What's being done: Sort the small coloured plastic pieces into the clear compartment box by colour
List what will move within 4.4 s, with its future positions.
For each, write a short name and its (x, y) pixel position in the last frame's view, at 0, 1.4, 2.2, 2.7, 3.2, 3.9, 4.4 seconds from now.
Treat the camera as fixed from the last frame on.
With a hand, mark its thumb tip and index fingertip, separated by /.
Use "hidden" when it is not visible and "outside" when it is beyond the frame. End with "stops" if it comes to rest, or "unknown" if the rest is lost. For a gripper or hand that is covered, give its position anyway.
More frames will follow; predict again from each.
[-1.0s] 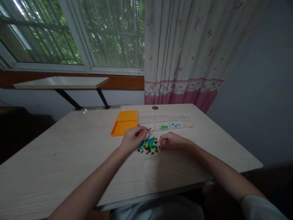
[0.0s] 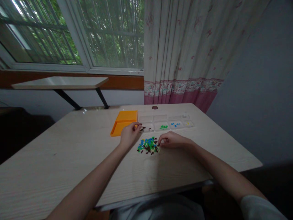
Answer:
small brown plastic piece: (159, 145) (147, 127) (143, 124) hidden hidden hidden hidden
small white plastic piece: hidden hidden hidden hidden (156, 139) (144, 128) (144, 128)
left hand: (140, 126)/(140, 125) (144, 130)/(144, 128) (143, 127)/(141, 125) (152, 140)/(152, 140) (154, 142)/(154, 142) (144, 131)/(144, 130) (144, 130)/(143, 130)
right hand: (163, 146)/(160, 145) (161, 151)/(160, 150) (161, 152)/(160, 151) (160, 143)/(160, 143) (158, 140)/(158, 140) (160, 149)/(161, 148) (160, 147)/(159, 147)

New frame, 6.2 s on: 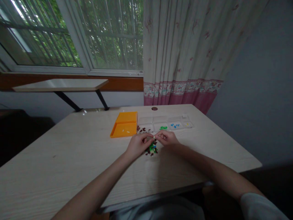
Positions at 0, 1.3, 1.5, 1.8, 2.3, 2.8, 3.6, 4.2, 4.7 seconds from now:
small white plastic piece: (154, 136) (141, 129) (132, 124) (128, 125) (123, 128) stops
small brown plastic piece: hidden hidden hidden hidden hidden (154, 140) (146, 130) stops
left hand: (153, 139)/(153, 138) (141, 130)/(140, 129) (132, 126)/(130, 125) (125, 128)/(122, 126) (151, 140)/(151, 139) (152, 142)/(153, 141) (145, 133)/(145, 131) stops
right hand: (156, 137)/(155, 138) (159, 143)/(158, 143) (159, 143)/(157, 143) (159, 143)/(158, 143) (157, 139)/(156, 138) (156, 141)/(155, 140) (156, 147)/(156, 145) (156, 145)/(156, 145) (157, 142)/(157, 143)

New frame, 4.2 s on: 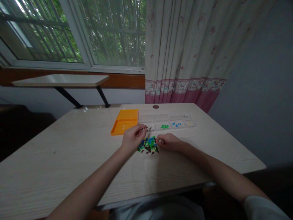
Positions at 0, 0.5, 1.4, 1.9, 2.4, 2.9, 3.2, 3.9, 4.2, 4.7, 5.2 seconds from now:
small blue plastic piece: hidden hidden (155, 137) (157, 137) (162, 129) (163, 129) (164, 128) (179, 121) hidden hidden hidden
small pale yellow plastic piece: hidden hidden hidden hidden hidden hidden hidden hidden (153, 132) (155, 133) (161, 128)
left hand: (145, 130)/(146, 128) (146, 129)/(147, 129) (155, 139)/(154, 140) (155, 137)/(154, 140) (150, 142)/(155, 139) (151, 142)/(155, 139) (151, 142)/(154, 141) (152, 141)/(154, 142) (153, 134)/(153, 133) (154, 134)/(154, 133) (146, 141)/(149, 141)
right hand: (158, 144)/(157, 144) (158, 141)/(158, 141) (156, 140)/(156, 139) (157, 139)/(156, 137) (162, 131)/(161, 129) (163, 132)/(162, 129) (165, 131)/(164, 129) (181, 122)/(180, 119) (165, 129)/(164, 128) (154, 137)/(153, 138) (163, 131)/(161, 128)

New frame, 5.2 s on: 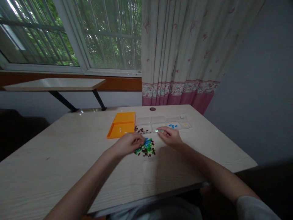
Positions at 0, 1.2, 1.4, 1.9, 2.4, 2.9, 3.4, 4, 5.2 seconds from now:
small brown plastic piece: hidden hidden hidden hidden hidden (151, 139) (143, 128) (139, 125) hidden
left hand: (143, 143)/(145, 143) (145, 139)/(146, 140) (146, 137)/(147, 138) (150, 141)/(148, 138) (149, 141)/(148, 140) (149, 140)/(150, 138) (141, 130)/(142, 128) (138, 128)/(138, 128) (148, 139)/(149, 139)
right hand: (159, 133)/(157, 130) (165, 124)/(164, 121) (159, 130)/(158, 128) (151, 140)/(151, 140) (151, 143)/(152, 144) (152, 139)/(152, 142) (150, 151)/(151, 149) (151, 150)/(150, 149) (154, 142)/(152, 138)

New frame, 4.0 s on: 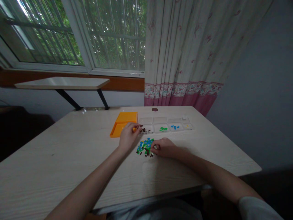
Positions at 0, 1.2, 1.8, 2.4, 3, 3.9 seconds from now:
small green plastic piece: hidden (153, 139) (158, 131) (161, 129) (161, 128) (164, 126)
left hand: (141, 128)/(140, 127) (150, 139)/(151, 139) (140, 141)/(140, 144) (140, 143)/(143, 143) (141, 141)/(150, 137) (144, 141)/(147, 141)
right hand: (153, 150)/(152, 149) (156, 142)/(154, 138) (161, 133)/(160, 131) (163, 131)/(162, 129) (164, 131)/(163, 128) (167, 128)/(165, 126)

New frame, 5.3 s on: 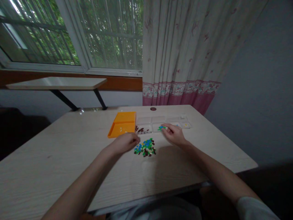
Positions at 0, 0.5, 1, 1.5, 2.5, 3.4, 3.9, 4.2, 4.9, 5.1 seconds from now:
small blue plastic piece: (161, 127) (161, 128) (169, 122) hidden hidden hidden hidden hidden hidden hidden
small blue plastic piece: hidden hidden hidden hidden (154, 135) (170, 124) hidden hidden hidden hidden
small blue plastic piece: hidden hidden hidden hidden hidden hidden hidden (150, 141) (155, 136) (159, 133)
left hand: (137, 142)/(138, 144) (139, 144)/(139, 147) (139, 144)/(139, 145) (142, 138)/(142, 139) (139, 140)/(138, 142) (135, 146)/(134, 149) (142, 138)/(141, 141) (148, 141)/(147, 142) (135, 151)/(131, 150) (134, 156)/(133, 152)
right hand: (163, 129)/(162, 126) (163, 130)/(161, 127) (170, 124)/(169, 122) (174, 124)/(173, 123) (156, 137)/(155, 136) (172, 125)/(171, 125) (170, 126)/(168, 126) (152, 144)/(149, 140) (156, 138)/(155, 136) (160, 134)/(158, 133)

